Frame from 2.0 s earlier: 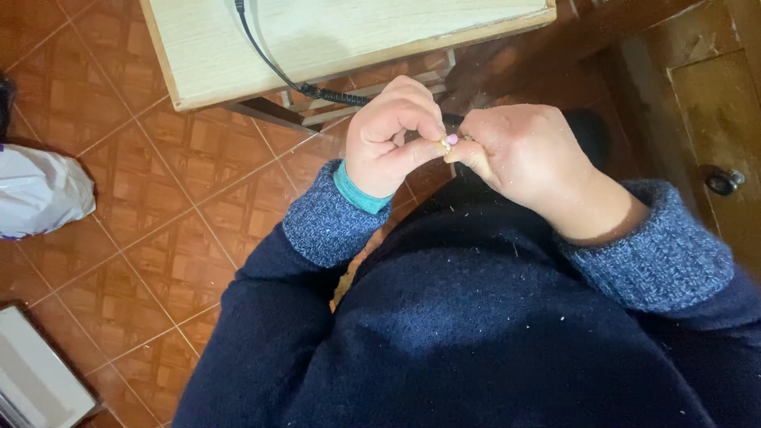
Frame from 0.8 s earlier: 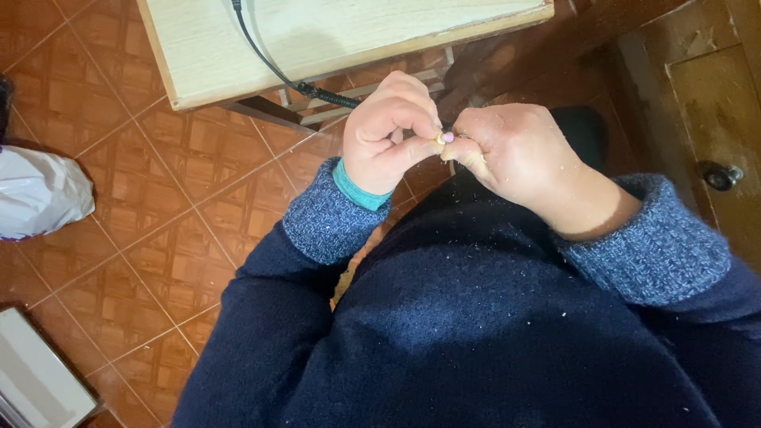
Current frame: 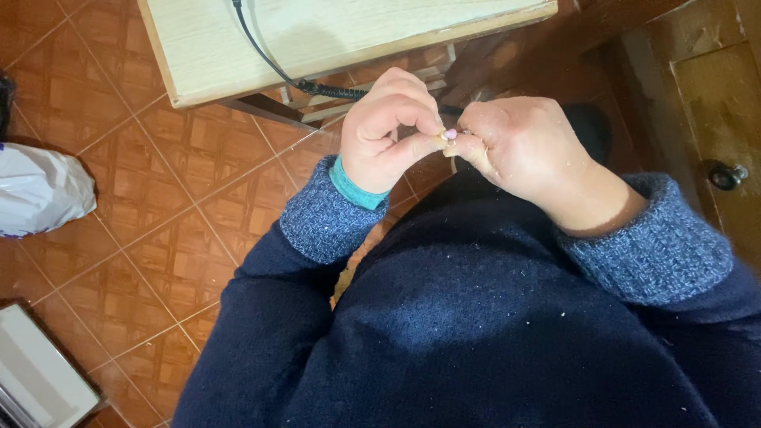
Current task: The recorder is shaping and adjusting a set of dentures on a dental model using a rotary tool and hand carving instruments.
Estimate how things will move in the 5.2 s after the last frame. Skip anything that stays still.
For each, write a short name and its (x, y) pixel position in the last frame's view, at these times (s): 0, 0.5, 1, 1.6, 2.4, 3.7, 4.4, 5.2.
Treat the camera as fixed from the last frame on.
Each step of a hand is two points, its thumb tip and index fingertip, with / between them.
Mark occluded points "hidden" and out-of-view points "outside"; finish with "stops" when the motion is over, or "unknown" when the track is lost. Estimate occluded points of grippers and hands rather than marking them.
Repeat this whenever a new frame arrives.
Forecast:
rotary handpiece with pink bur: (466, 132) (470, 134) (471, 137) (471, 137) (474, 138) (512, 124) (511, 122) (515, 137)
small artificial tooth: (444, 137) (448, 138) (448, 142) (448, 141) (447, 140) (459, 130) (460, 129) (451, 123)
left hand: (447, 140)/(430, 133) (448, 142)/(436, 134) (448, 145)/(436, 136) (453, 147)/(435, 137) (451, 147)/(436, 139) (456, 136)/(455, 123) (455, 136)/(454, 124) (453, 132)/(438, 116)
right hand: (443, 144)/(477, 143) (446, 153)/(488, 143) (446, 155)/(488, 143) (443, 151)/(478, 144) (445, 153)/(483, 141) (465, 134)/(466, 130) (466, 135)/(465, 130) (471, 137)/(462, 124)

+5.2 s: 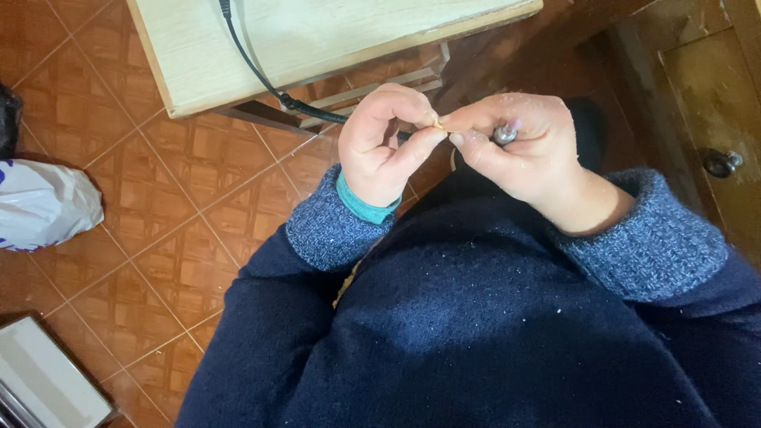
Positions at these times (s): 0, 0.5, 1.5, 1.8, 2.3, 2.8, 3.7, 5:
rotary handpiece with pink bur: (503, 136) (496, 156) (463, 144) stops
small artificial tooth: (439, 124) (434, 125) (439, 148) stops
left hand: (441, 133)/(424, 117) (437, 128)/(422, 118) (439, 151)/(425, 140) (436, 154)/(422, 135) (438, 152)/(424, 138) (435, 150)/(423, 135) (434, 149)/(425, 132) (436, 148)/(420, 138)
right hand: (459, 137)/(450, 125) (458, 146)/(444, 126) (439, 163)/(467, 150) (439, 165)/(467, 151) (439, 161)/(467, 153) (438, 157)/(464, 148) stops

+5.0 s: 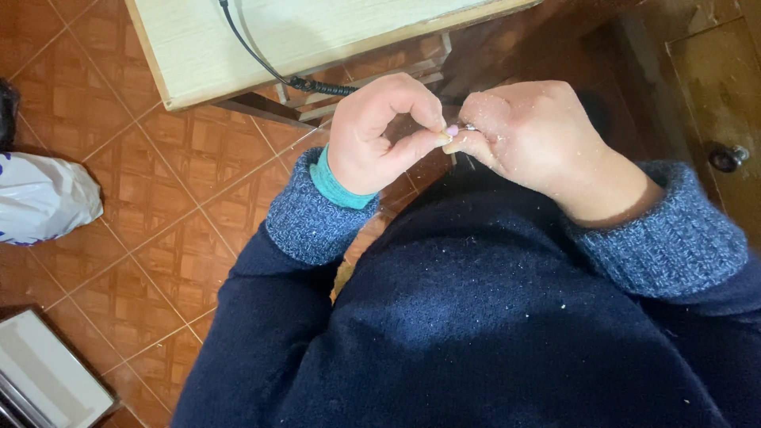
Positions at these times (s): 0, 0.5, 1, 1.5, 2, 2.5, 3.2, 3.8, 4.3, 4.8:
rotary handpiece with pink bur: (470, 127) (476, 128) (474, 133) (476, 135) (474, 134) (480, 136) (511, 120) (510, 118) (518, 115) (516, 118)
small artificial tooth: (445, 133) (448, 135) (447, 140) (449, 137) (449, 139) (452, 139) (462, 121) stops
left hand: (445, 132)/(428, 121) (441, 135)/(429, 123) (448, 140)/(425, 134) (446, 136)/(425, 129) (448, 136)/(432, 125) (447, 141)/(428, 127) (461, 128)/(447, 108) (464, 133)/(460, 108) stops
right hand: (445, 143)/(476, 130) (444, 145)/(479, 129) (444, 144)/(482, 139) (452, 142)/(485, 138) (447, 149)/(483, 136) (452, 146)/(478, 135) (470, 123)/(468, 121) stops

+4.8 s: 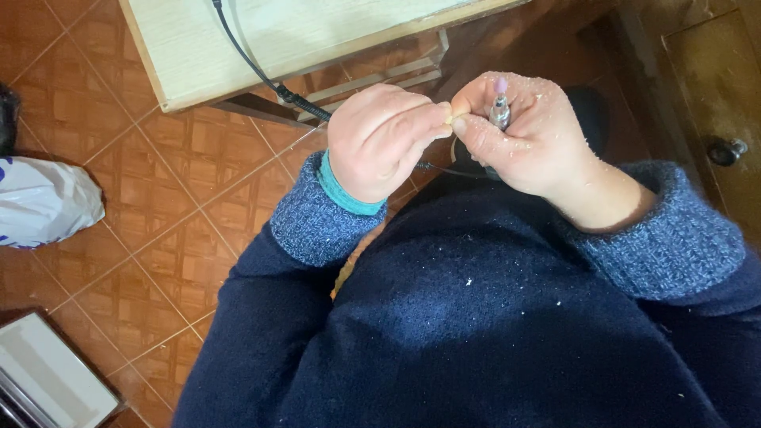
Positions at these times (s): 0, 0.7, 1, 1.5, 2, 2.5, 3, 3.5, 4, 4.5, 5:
rotary handpiece with pink bur: (501, 117) (487, 109) (543, 79) (551, 91) (497, 47) outside outside stops
small artificial tooth: (451, 118) (451, 107) (458, 128) (469, 160) (479, 188) hidden hidden hidden hidden hidden hidden
left hand: (450, 132)/(441, 108) (444, 125)/(441, 106) (401, 56)/(399, 53) outside (468, 185)/(468, 172) outside (466, 306)/(481, 297) (445, 159)/(440, 157) (615, 138)/(622, 131) (715, 48)/(760, 31) outside
right hand: (457, 123)/(456, 124) (455, 113)/(455, 119) (514, 77)/(515, 81) (500, 62)/(500, 63) (432, 60)/(435, 6) (498, 117)/(505, 78) (576, 247)/(556, 216) (510, 193)/(502, 163) (609, 200)/(613, 195) (502, 315)/(503, 314) outside

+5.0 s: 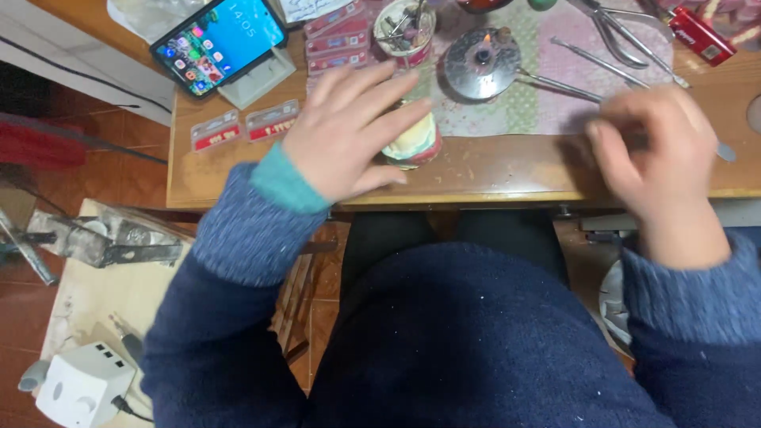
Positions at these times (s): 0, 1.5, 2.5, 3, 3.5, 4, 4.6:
dental articulator with denture models: (398, 128) (372, 118) (374, 114) (426, 171) (425, 160) (425, 157) (421, 163)
metal wax spatula with pointed end: (564, 87) (443, 133) (452, 140) (565, 70) (562, 59) (583, 1) (562, 51)
left hand: (398, 180)/(423, 101) (320, 95)/(338, 40) (352, 103)/(314, 41) (431, 142)/(438, 75) (439, 130)/(456, 68) (435, 131)/(452, 67) (437, 138)/(449, 66)
right hand: (594, 128)/(616, 127) (424, 177)/(444, 136) (432, 181)/(454, 143) (568, 55)/(546, 51) (578, 50)/(563, 51) (603, 1)/(587, 3) (590, 42)/(569, 52)

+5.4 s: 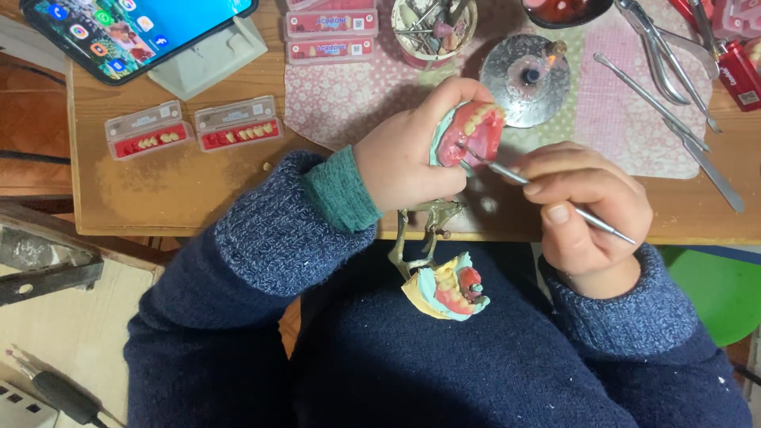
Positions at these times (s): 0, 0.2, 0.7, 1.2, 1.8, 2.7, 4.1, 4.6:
metal wax spatula with pointed end: (549, 195) (633, 136) (661, 58) (543, 187) (537, 198) (623, 104) (538, 207) (546, 212)
right hand: (552, 197)/(541, 187) (637, 149)/(617, 143) (682, 70)/(645, 66) (558, 193)/(547, 177) (540, 203)/(530, 192) (653, 104)/(620, 98) (543, 212)/(526, 193) (546, 215)/(529, 200)

